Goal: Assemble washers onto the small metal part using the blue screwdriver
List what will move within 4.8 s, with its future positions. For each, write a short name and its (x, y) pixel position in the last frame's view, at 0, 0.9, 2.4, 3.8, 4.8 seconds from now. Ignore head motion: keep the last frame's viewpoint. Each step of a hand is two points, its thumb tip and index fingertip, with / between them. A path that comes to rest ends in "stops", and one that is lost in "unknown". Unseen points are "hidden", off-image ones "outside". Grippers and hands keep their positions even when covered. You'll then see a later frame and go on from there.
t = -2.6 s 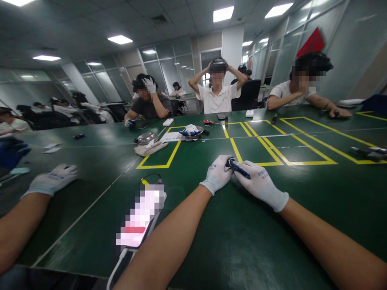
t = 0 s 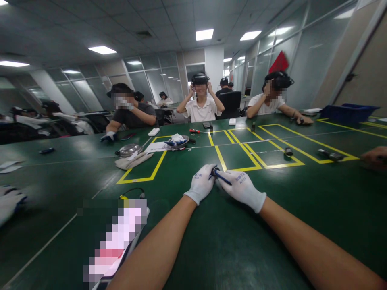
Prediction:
right hand: (219, 179)/(216, 174) (219, 180)/(216, 177) (219, 175)/(216, 176) (218, 176)/(216, 178) (216, 172)/(214, 173)

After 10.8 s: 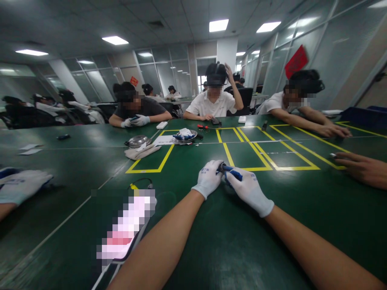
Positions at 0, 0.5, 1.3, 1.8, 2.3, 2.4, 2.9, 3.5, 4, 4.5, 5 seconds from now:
right hand: (227, 172)/(225, 174) (227, 171)/(226, 175) (227, 171)/(224, 173) (227, 172)/(224, 173) (226, 172)/(224, 174) (225, 173)/(222, 173) (226, 172)/(223, 173) (230, 168)/(230, 171) (227, 167)/(224, 171) (230, 167)/(226, 170) (264, 159)/(262, 157)

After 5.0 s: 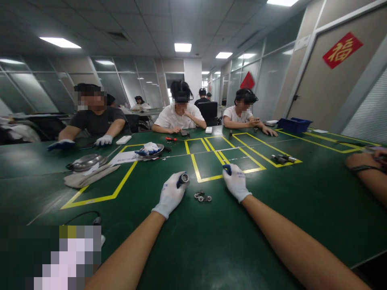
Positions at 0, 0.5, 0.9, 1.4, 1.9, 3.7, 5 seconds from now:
black and silver cylindrical metal part: (183, 180) (182, 178) (182, 175) (182, 175) (180, 176) (72, 197) (53, 204)
black and silver cylindrical metal part: (278, 160) (278, 160) (278, 160) (276, 159) (251, 164) (214, 176) (214, 175)
left hand: (187, 181)/(186, 173) (187, 179)/(184, 172) (187, 176)/(182, 171) (187, 177)/(183, 171) (186, 180)/(185, 172) (84, 198)/(72, 201) (66, 175)/(44, 177)
right hand: (224, 169)/(223, 167) (272, 166)/(274, 165) (280, 161)/(291, 160) (276, 162)/(282, 159) (252, 169)/(254, 165) (216, 181)/(215, 176) (215, 181)/(215, 176)

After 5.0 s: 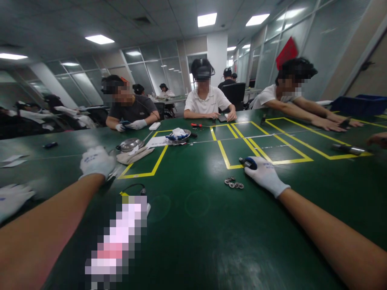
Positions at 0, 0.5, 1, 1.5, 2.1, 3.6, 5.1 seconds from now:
black and silver cylindrical metal part: (113, 174) (104, 182) stops
black and silver cylindrical metal part: (246, 162) (244, 162) (237, 164) (214, 158) (217, 161) (221, 159) (210, 157)
left hand: (118, 153)/(104, 153) (211, 153)/(207, 149) (231, 167)/(228, 154) (222, 159)/(216, 154) (227, 167)/(220, 159) (223, 156)/(226, 153) (219, 156)/(215, 153)
right hand: (246, 168)/(245, 163) (245, 168)/(244, 162) (239, 164)/(238, 161) (234, 176)/(229, 176) (235, 173)/(233, 176) (228, 166)/(228, 172) (238, 180)/(233, 181)

